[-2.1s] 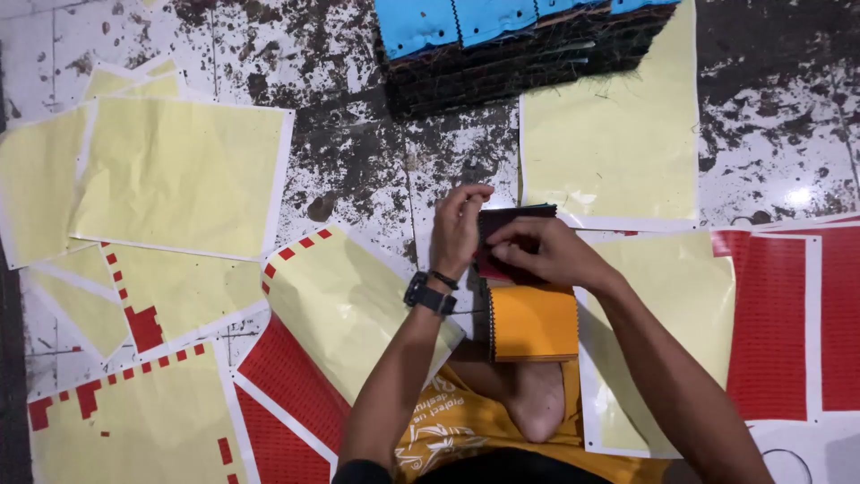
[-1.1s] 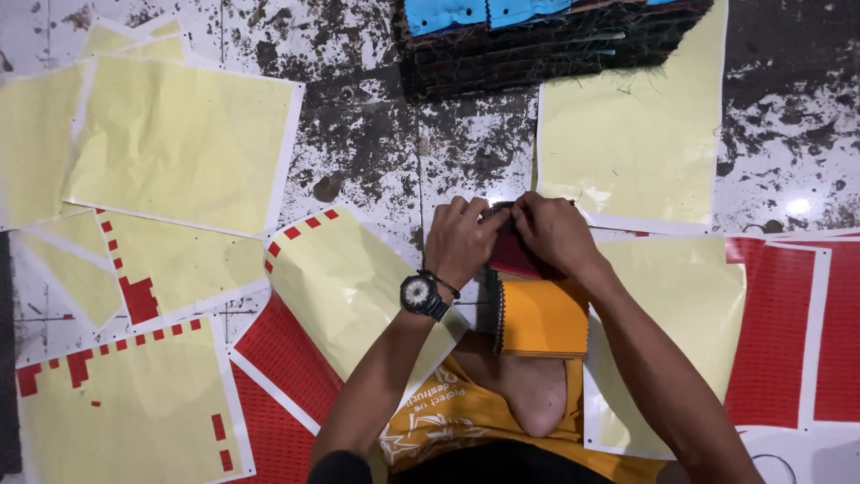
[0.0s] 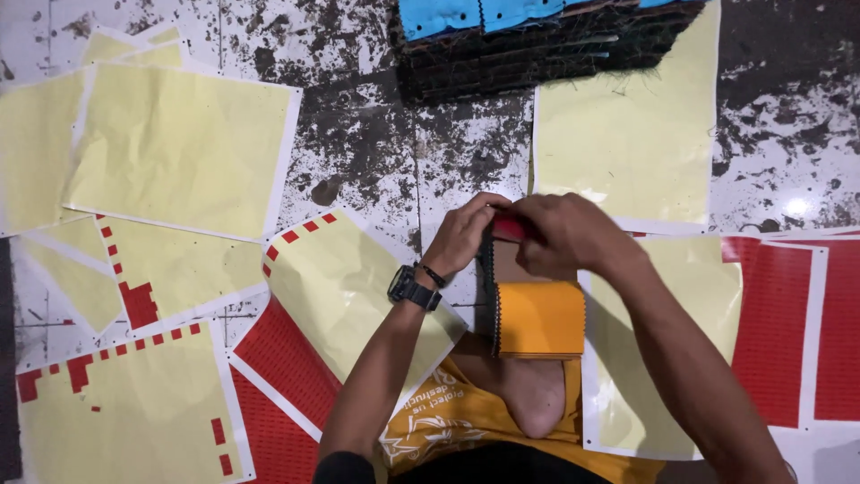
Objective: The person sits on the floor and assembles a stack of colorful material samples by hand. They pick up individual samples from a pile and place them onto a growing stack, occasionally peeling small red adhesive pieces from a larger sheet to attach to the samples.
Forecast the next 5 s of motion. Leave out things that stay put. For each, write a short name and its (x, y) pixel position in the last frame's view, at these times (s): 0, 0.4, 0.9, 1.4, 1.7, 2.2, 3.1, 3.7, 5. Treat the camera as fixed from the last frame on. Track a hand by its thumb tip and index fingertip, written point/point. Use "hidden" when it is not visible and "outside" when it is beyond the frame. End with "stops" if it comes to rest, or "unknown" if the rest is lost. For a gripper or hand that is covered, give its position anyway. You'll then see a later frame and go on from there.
half-used red and yellow sticker sheet: (715, 342) (715, 342) (715, 342) (715, 342) (715, 342) (724, 367) (745, 367) (742, 374) (732, 372)
left hand: (487, 212)/(510, 205) (504, 226)/(510, 210) (504, 226)/(516, 214) (509, 231)/(527, 212) (545, 225)/(554, 214) (746, 320)/(745, 273) (743, 285)/(740, 279) (743, 292)/(730, 257) (716, 283)/(710, 246)
right hand: (521, 253)/(511, 216) (529, 234)/(523, 205) (542, 301)/(539, 288) (511, 366)/(494, 321) (627, 294)/(664, 252) (728, 319)/(745, 296) (749, 289)/(763, 279) (734, 303)/(743, 285) (733, 271)/(735, 268)

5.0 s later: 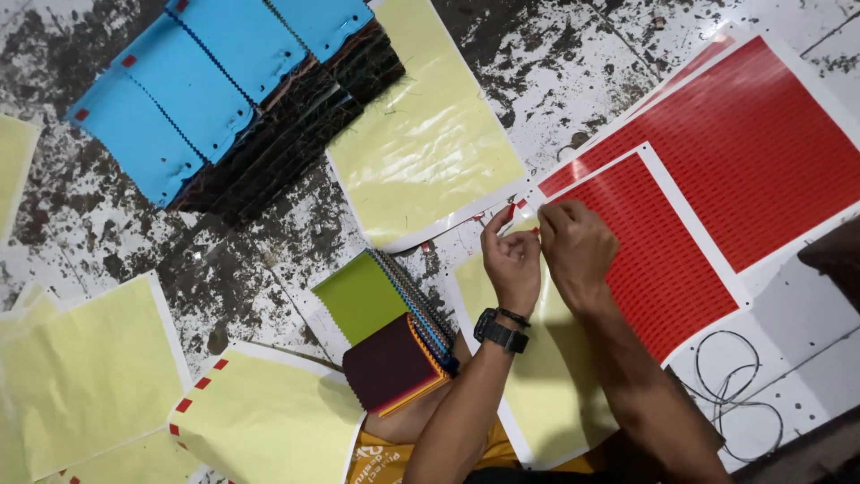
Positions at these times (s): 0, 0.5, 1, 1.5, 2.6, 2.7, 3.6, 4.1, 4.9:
colorful fabric swatch book: (384, 331) (384, 331) (384, 331) (384, 331) (379, 331) (381, 329) (374, 334) (384, 328) (363, 339)
half-used red and yellow sticker sheet: (598, 302) (576, 301) stops
small red sticker: (535, 231) (499, 220) (319, 328) (325, 284) (317, 290) hidden hidden hidden hidden
left hand: (532, 238)/(506, 210) (520, 246)/(466, 216) (273, 337)/(318, 317) (257, 341)/(261, 304) (309, 319)/(309, 303) (309, 320)/(305, 300) (291, 324)/(277, 293) (303, 321)/(310, 301) (268, 340)/(259, 309)
right hand: (541, 217)/(541, 214) (552, 243)/(535, 232) (344, 324)/(339, 322) (334, 287)/(337, 281) (333, 286)/(321, 276) (335, 283)/(326, 275) (328, 295)/(330, 294) (340, 291)/(340, 284) (332, 342)/(323, 331)

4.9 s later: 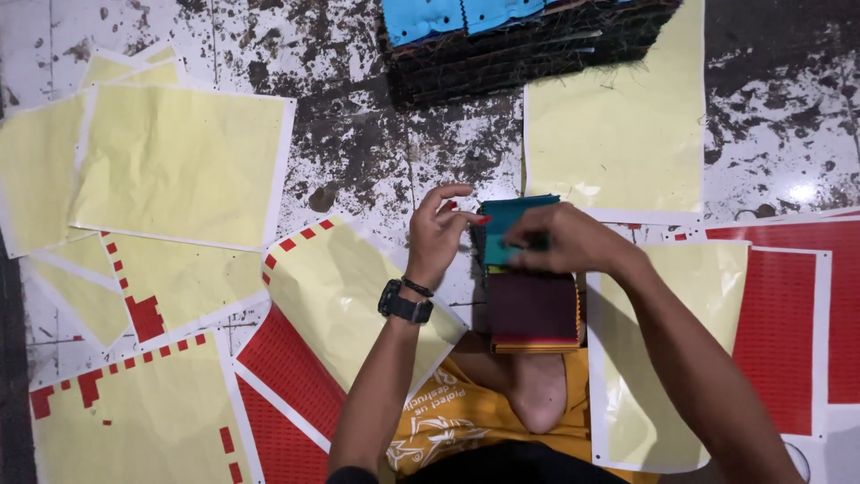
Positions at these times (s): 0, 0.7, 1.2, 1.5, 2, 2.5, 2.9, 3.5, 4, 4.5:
left hand: (462, 225)/(474, 192) (461, 226)/(478, 214) (472, 222)/(489, 214) (472, 224)/(490, 211) (482, 213)/(487, 187) (481, 214)/(487, 195) (477, 216)/(493, 201) (472, 226)/(489, 212) (473, 224)/(493, 210) (481, 214)/(495, 203)
right hand: (515, 260)/(507, 246) (506, 210)/(506, 211) (517, 213)/(512, 191) (509, 206)/(515, 206) (510, 231)/(505, 225) (506, 229)/(502, 227) (513, 222)/(509, 218) (506, 218)/(505, 216) (519, 210)/(516, 194) (527, 261)/(524, 253)

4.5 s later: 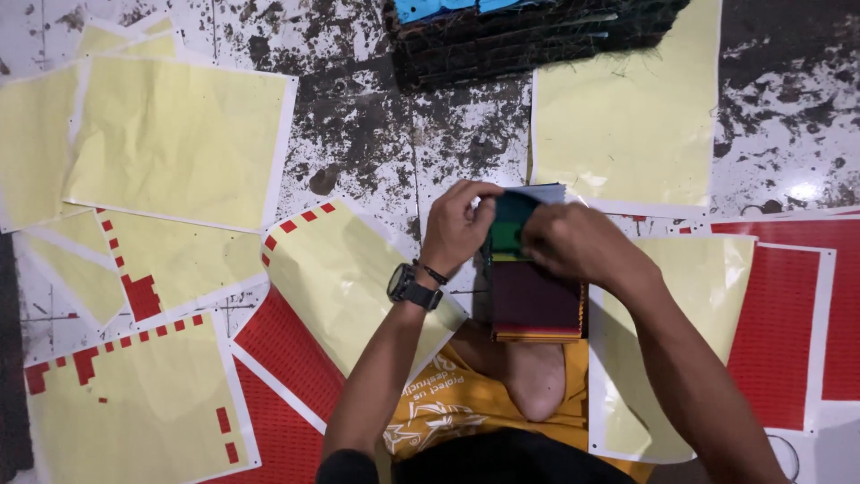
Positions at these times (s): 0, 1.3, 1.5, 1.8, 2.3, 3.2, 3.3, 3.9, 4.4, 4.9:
curled red and yellow sticker sheet: (336, 312) (336, 312) (328, 333) (310, 322) (330, 286) (347, 289) (346, 289) (347, 287) (350, 286) (340, 277)
left hand: (488, 203)/(502, 192) (337, 273)/(341, 255) (277, 339)/(265, 319) (323, 368)/(300, 337) (364, 346)/(336, 314) (397, 348)/(396, 331) (395, 353)/(393, 332) (393, 343)/(392, 330) (402, 346)/(386, 317) (368, 325)/(348, 300)
right hand: (533, 253)/(530, 244) (476, 293)/(476, 253) (351, 382)/(333, 313) (363, 333)/(334, 279) (393, 362)/(404, 306) (411, 347)/(417, 337) (412, 350)/(418, 344) (408, 342)/(415, 324) (417, 342)/(418, 312) (389, 315)/(391, 311)

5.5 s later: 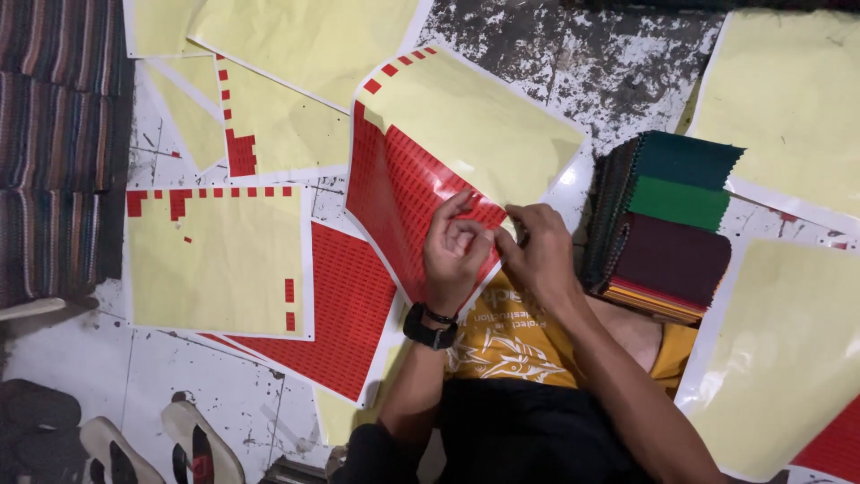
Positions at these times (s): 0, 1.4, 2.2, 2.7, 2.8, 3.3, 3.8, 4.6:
small red sticker: hidden hidden hidden hidden hidden (574, 220) (718, 220) (674, 150)
left hand: (489, 233)/(463, 192) (480, 227)/(460, 198) (434, 224)/(438, 194) (427, 226)/(441, 195) (425, 226)/(440, 200) (534, 209)/(576, 216) (708, 183)/(726, 215) (623, 176)/(629, 153)
right hand: (497, 231)/(509, 210) (494, 226)/(500, 216) (487, 216)/(497, 201) (458, 285)/(466, 269) (447, 286)/(462, 269) (626, 242)/(628, 222) (725, 236)/(721, 226) (691, 152)/(688, 156)

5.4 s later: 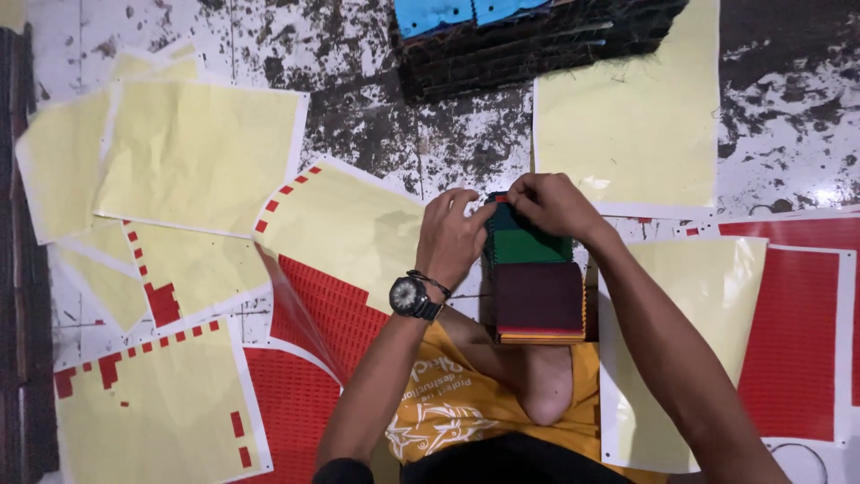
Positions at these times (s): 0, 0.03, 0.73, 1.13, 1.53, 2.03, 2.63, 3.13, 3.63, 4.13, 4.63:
left hand: (479, 223)/(491, 208) (480, 223)/(493, 207) (470, 219)/(487, 178) (475, 219)/(490, 181) (468, 218)/(487, 204) (484, 214)/(495, 208) (463, 208)/(484, 186) (477, 209)/(494, 180) (475, 217)/(492, 205) (481, 210)/(496, 203) (477, 209)/(487, 178)
right hand: (509, 199)/(513, 201) (509, 199)/(513, 201) (515, 200)/(519, 196) (510, 211)/(506, 207) (509, 204)/(508, 206) (517, 206)/(511, 184) (513, 210)/(523, 204) (514, 211)/(512, 210) (511, 204)/(509, 205) (516, 203)/(517, 199) (512, 223)/(508, 216)

